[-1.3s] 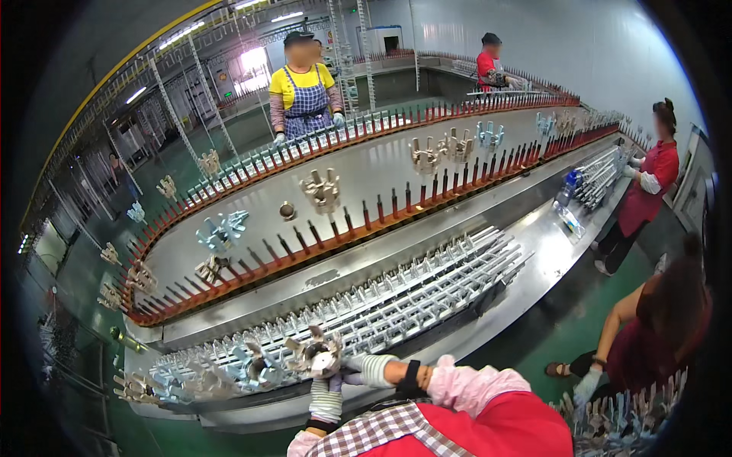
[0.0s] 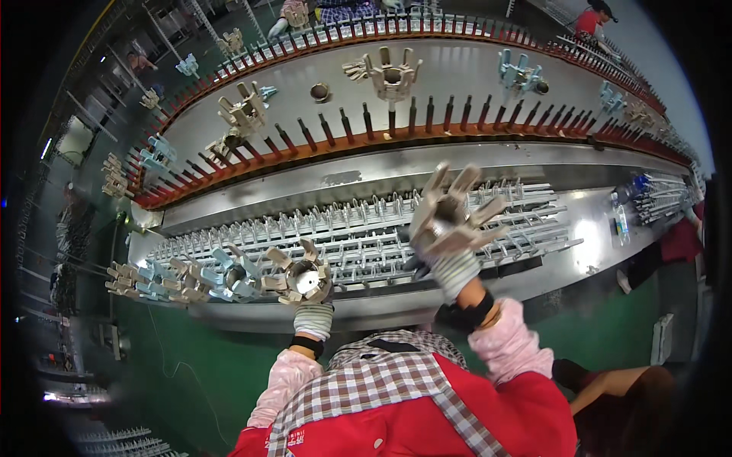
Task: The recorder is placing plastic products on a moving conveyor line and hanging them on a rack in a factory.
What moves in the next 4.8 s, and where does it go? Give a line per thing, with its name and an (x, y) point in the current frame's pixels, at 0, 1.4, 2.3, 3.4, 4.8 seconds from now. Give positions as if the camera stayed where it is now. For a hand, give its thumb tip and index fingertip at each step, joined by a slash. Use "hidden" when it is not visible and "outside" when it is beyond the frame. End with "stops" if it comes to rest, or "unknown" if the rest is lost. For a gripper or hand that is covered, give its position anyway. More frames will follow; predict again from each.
long metal rack loaded with plastic parts: (274, 288) (371, 301) (434, 304) (461, 267) (528, 244)
beige pronged plastic part: (451, 217) (532, 236) stops
beige pronged plastic part: hidden (659, 93) (620, 99) (642, 133) (587, 221)
left hand: (331, 301)/(325, 294) (388, 323)/(383, 320) (451, 311)/(443, 306) (475, 270)/(463, 261) (541, 252)/(530, 252)
right hand: (423, 254)/(415, 254) (604, 178)/(597, 165) (608, 110)/(606, 112) (624, 156)/(621, 147) (648, 210)/(636, 200)

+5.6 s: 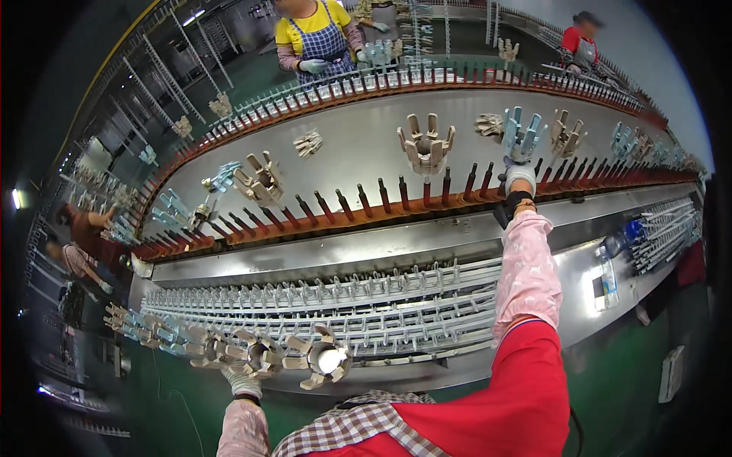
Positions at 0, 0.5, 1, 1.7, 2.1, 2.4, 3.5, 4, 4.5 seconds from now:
long metal rack loaded with plastic parts: (232, 359) (232, 352) (251, 346) (252, 356) (275, 393) (216, 415) outside outside hidden
beige pronged plastic part: (209, 348) (209, 348) (209, 348) (262, 334) (236, 350) (207, 411) hidden hidden hidden
beige pronged plastic part: (257, 354) (257, 354) (257, 354) (330, 331) (303, 309) (165, 391) hidden hidden hidden
beige pronged plastic part: (324, 359) (324, 359) (324, 359) (399, 331) (411, 255) (98, 344) hidden hidden hidden
light blue pronged plastic part: (522, 137) (484, 233) (430, 338) (443, 407) (580, 237) hidden hidden hidden hidden
long metal rack with pegs: hidden hidden hidden hidden hidden hidden (210, 332) (210, 332) (193, 326)
left hand: (252, 363)/(240, 356) (253, 358)/(242, 351) (274, 346)/(263, 337) (285, 359)/(273, 349) (303, 374)/(295, 370) (233, 425)/(231, 420) outside outside (145, 363)/(143, 362)
right hand: (490, 154)/(495, 158) (472, 267)/(470, 264) (456, 321)/(454, 305) (469, 317)/(466, 300) (524, 284)/(526, 250) (471, 284)/(459, 256) (225, 380)/(220, 368) (187, 343)/(185, 338) (190, 319)/(191, 313)

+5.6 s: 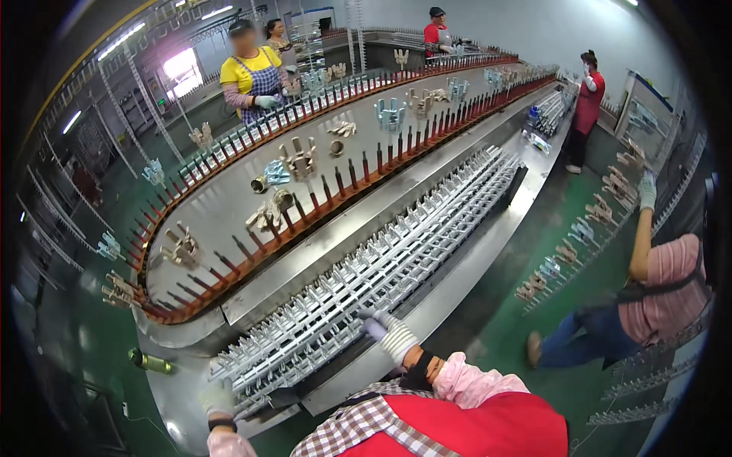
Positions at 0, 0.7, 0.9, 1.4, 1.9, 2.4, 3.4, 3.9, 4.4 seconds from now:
long metal rack with pegs: (372, 314) (411, 286) (428, 287) (457, 276) (462, 262) (475, 240) (492, 218) (483, 223) (484, 218)
beige pronged plastic part: (420, 105) (420, 105) (420, 105) (420, 105) (420, 105) (420, 105) (405, 105) (530, 109) (478, 204)
left hand: (228, 381)/(223, 388) (247, 429)/(236, 424) (272, 432)/(264, 428) (307, 429)/(298, 432) (316, 393)/(311, 396) (346, 351)/(340, 351) (402, 140)/(399, 142) (473, 132)/(455, 138) (473, 254)/(461, 241)
right hand: (371, 323)/(365, 314) (458, 242)/(435, 238) (471, 243)/(449, 241) (496, 238)/(473, 236) (497, 215)/(479, 216) (518, 180)/(521, 168) (514, 164)/(510, 162) (519, 152)/(511, 151) (519, 153)/(514, 151)

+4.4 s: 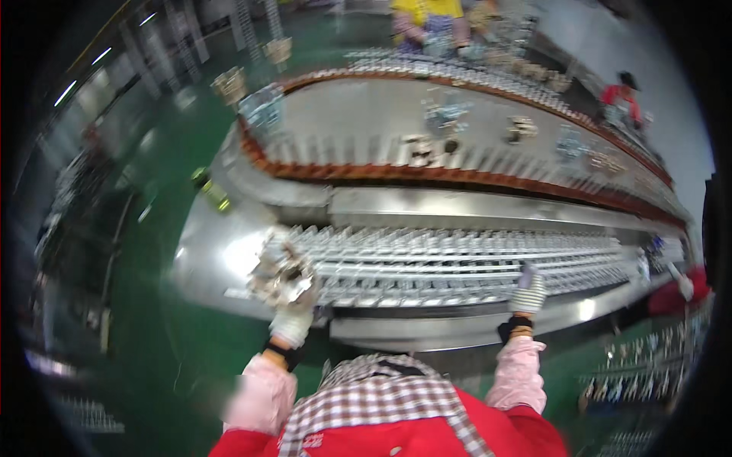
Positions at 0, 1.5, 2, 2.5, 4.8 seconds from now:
long metal rack with pegs: (423, 297) (436, 304) (433, 295) (422, 298) (509, 287)
beige pronged plastic part: (284, 272) (283, 281) (290, 268) (311, 269) (367, 274)
beige pronged plastic part: hidden (564, 111) (426, 274) (399, 266) (430, 276)
left hand: (305, 306)/(309, 288) (321, 294)/(308, 286) (315, 292)/(313, 283) (330, 294)/(327, 287) (429, 295)/(413, 293)
right hand: (527, 274)/(527, 266) (550, 122)/(546, 124) (412, 289)/(402, 274) (390, 301)/(389, 297) (554, 218)/(550, 209)

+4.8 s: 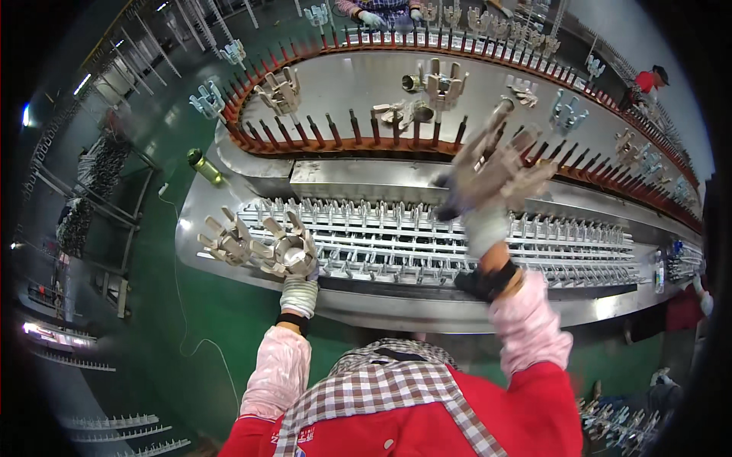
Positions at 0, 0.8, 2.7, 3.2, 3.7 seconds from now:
long metal rack with pegs: (417, 276) (447, 299) (499, 290) (531, 291) (546, 291)
beige pronged plastic part: (500, 166) (367, 249) (571, 292) stops
light blue pronged plastic part: hidden (528, 95) (502, 275) (462, 262) (613, 290)
left hand: (317, 267)/(309, 263) (320, 266)/(313, 252) (398, 285)/(390, 274) (387, 274)/(389, 262) (380, 278)/(369, 265)
right hand: (471, 207)/(469, 195) (374, 267)/(379, 265) (480, 296)/(478, 280) (455, 290)/(454, 279) (617, 222)/(614, 214)

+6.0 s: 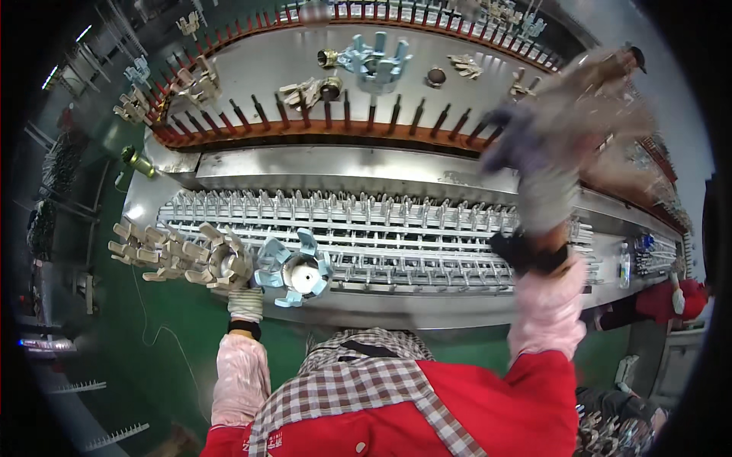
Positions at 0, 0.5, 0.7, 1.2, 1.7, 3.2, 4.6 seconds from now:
long metal rack with pegs: (360, 280) (451, 298) (451, 298) (451, 298) (473, 296) (543, 292) (506, 289)
beige pronged plastic part: (589, 120) (410, 252) (385, 243) (395, 241) (422, 281) stops
beige pronged plastic part: hidden hidden hidden (652, 162) (652, 162) (523, 278) (432, 270)
left hand: (257, 275)/(254, 261) (263, 267)/(260, 254) (257, 255)/(252, 238) (299, 300)/(285, 284) (413, 303)/(406, 284) (457, 308)/(455, 285) (413, 315)/(410, 294)
right hand: (516, 156)/(512, 147) (399, 282)/(398, 271) (392, 274)/(391, 263) (398, 279)/(401, 273) (569, 244)/(564, 227) (526, 308)/(520, 298) (651, 244)/(648, 227)

